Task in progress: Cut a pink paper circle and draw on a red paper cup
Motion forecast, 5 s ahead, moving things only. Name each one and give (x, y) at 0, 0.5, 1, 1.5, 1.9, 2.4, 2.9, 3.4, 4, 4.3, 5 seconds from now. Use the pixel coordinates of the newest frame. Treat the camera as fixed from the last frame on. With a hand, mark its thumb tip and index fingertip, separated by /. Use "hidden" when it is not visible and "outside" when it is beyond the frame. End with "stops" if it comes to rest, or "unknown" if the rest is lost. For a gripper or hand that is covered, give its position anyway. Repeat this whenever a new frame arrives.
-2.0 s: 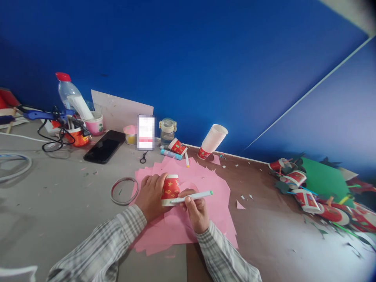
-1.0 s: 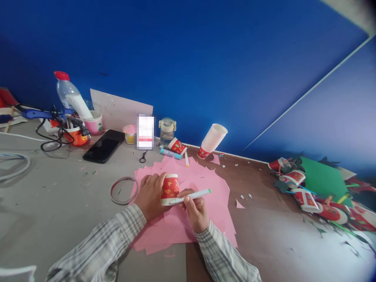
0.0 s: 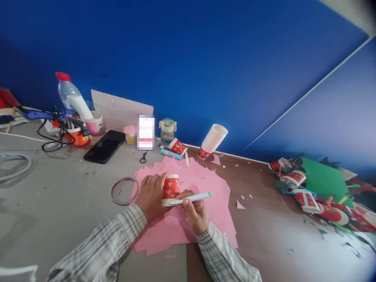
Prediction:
white marker with green end: (191, 198) (190, 199) (191, 198) (192, 197) (193, 195) (193, 195) (193, 195) (195, 194) (195, 195) (197, 204) (193, 203)
left hand: (179, 201)/(169, 175) (177, 199)/(169, 175) (178, 201)/(169, 175) (177, 201)/(168, 175) (177, 200)/(168, 174) (177, 199)/(168, 174) (176, 200)/(168, 174) (175, 199)/(168, 174) (174, 199)/(168, 174) (176, 199)/(166, 172) (176, 205)/(163, 168)
right hand: (185, 199)/(178, 198) (184, 200)/(177, 200) (185, 199)/(178, 199) (187, 197)/(179, 198) (189, 194)/(182, 196) (188, 195)/(181, 195) (188, 194)/(181, 196) (190, 194)/(184, 195) (188, 196)/(184, 194) (187, 198)/(187, 188) (185, 198)/(184, 193)

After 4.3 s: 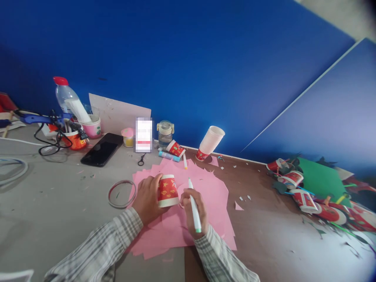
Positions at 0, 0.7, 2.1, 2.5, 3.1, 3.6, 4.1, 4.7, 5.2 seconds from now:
right hand: (184, 200)/(184, 190) (183, 200)/(181, 195) (197, 203)/(185, 193) (193, 201)/(183, 196) (193, 199)/(184, 197) (192, 199)/(184, 198) stops

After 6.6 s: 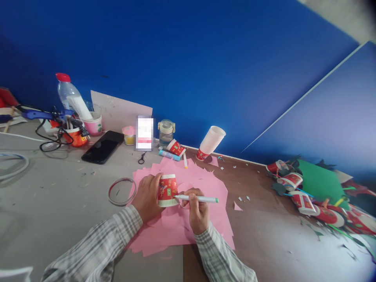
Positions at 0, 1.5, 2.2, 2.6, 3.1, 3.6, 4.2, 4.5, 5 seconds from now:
right hand: (193, 194)/(185, 197) (192, 196)/(184, 198) (188, 199)/(180, 200) (191, 198)/(182, 201) (188, 199)/(181, 201) (188, 199)/(181, 200) (187, 197)/(181, 200) (191, 197)/(183, 201) (185, 199)/(179, 201)

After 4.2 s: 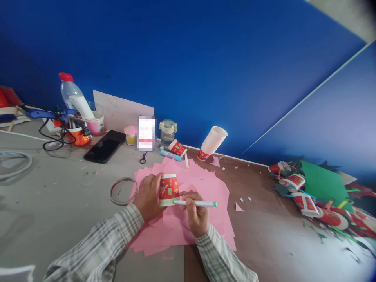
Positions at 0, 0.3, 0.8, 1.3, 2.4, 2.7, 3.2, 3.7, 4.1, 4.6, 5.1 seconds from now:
white marker with green end: (195, 203) (197, 202) (193, 204) (198, 200) (197, 201) (197, 201) (201, 199) (203, 197) (200, 200) (199, 200) (195, 198)
right hand: (189, 198)/(183, 200) (193, 197)/(184, 201) (187, 199)/(180, 201) (194, 196)/(186, 200) (193, 195)/(185, 198) (192, 196)/(185, 200) (199, 195)/(189, 196) (199, 194)/(193, 184) (191, 195)/(191, 186) stops

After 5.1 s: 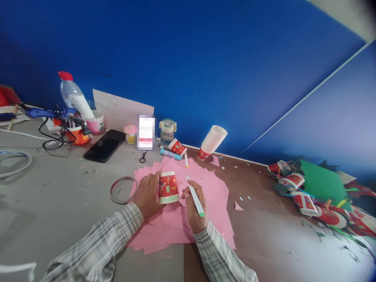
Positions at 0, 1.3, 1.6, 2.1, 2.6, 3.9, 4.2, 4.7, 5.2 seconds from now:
white marker with green end: (195, 197) (187, 199) (185, 203) (180, 207) (197, 197) (195, 193) stops
left hand: (169, 197)/(163, 171) (172, 202)/(163, 171) (173, 211)/(163, 169) (174, 208)/(166, 172) (172, 199)/(164, 173) stops
right hand: (189, 194)/(188, 183) (183, 200)/(179, 184) (182, 197)/(178, 186) (178, 200)/(171, 190) (190, 196)/(187, 186) (191, 193)/(183, 190) stops

